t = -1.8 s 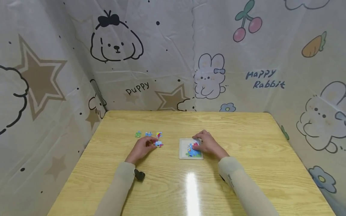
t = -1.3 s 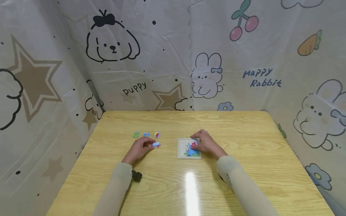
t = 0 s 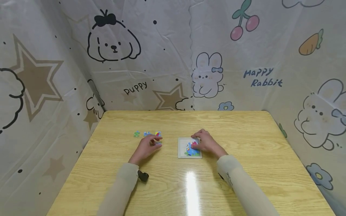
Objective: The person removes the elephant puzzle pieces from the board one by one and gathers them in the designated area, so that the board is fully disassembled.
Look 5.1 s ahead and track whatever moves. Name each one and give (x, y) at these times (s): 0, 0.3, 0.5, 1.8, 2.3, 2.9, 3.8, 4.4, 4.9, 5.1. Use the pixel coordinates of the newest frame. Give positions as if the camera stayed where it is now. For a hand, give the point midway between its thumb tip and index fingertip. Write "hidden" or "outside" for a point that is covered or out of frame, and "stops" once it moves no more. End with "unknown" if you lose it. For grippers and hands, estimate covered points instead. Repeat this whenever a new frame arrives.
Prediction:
puzzle piece with elephant eye: (189, 146) (189, 146) (189, 146) (190, 146) (190, 146) (190, 146) (190, 146) (187, 145) (181, 144) (178, 144)
left hand: (162, 141) (174, 143) (179, 145) (188, 145) (188, 146) (188, 146) (188, 145) (185, 143) (179, 142) (176, 142)

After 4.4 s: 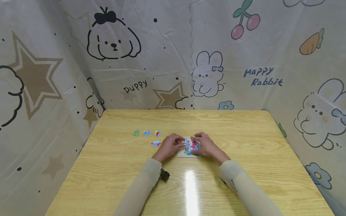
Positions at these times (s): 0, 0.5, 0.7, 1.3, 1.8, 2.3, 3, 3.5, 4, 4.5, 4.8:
puzzle piece with elephant eye: (187, 144) (181, 143) (178, 143) (162, 142) (148, 141) (145, 143) stops
left hand: (184, 142) (179, 141) (176, 141) (161, 140) (148, 140) (144, 141) (143, 142) (143, 142) (143, 141) (163, 145) (180, 149)

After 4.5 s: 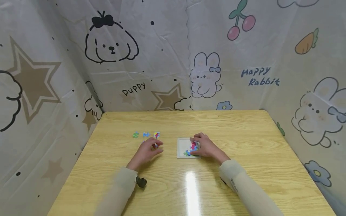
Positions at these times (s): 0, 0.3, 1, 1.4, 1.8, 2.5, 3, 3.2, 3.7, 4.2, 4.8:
blue and green puzzle piece: (188, 153) (188, 153) (188, 153) (188, 153) (189, 153) (189, 153) (189, 153) (190, 153) (190, 152) (188, 151) (174, 150)
left hand: (163, 146) (179, 151) (186, 152) (186, 152) (186, 152) (187, 152) (187, 152) (187, 152) (187, 152) (186, 149) (172, 149)

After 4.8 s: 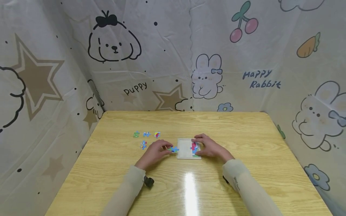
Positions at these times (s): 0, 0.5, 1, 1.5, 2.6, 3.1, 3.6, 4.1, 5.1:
blue and green puzzle piece: (174, 150) (155, 147) (140, 146) (133, 145) stops
left hand: (172, 149) (154, 147) (139, 145) (132, 144) (134, 144) (133, 143) (138, 139) (164, 140) (190, 143)

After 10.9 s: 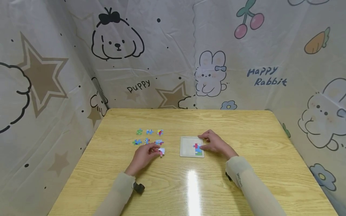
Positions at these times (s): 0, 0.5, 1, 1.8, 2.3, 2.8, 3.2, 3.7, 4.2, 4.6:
left hand: (160, 150) (157, 152) (156, 153) (157, 150) (179, 146) (192, 145) stops

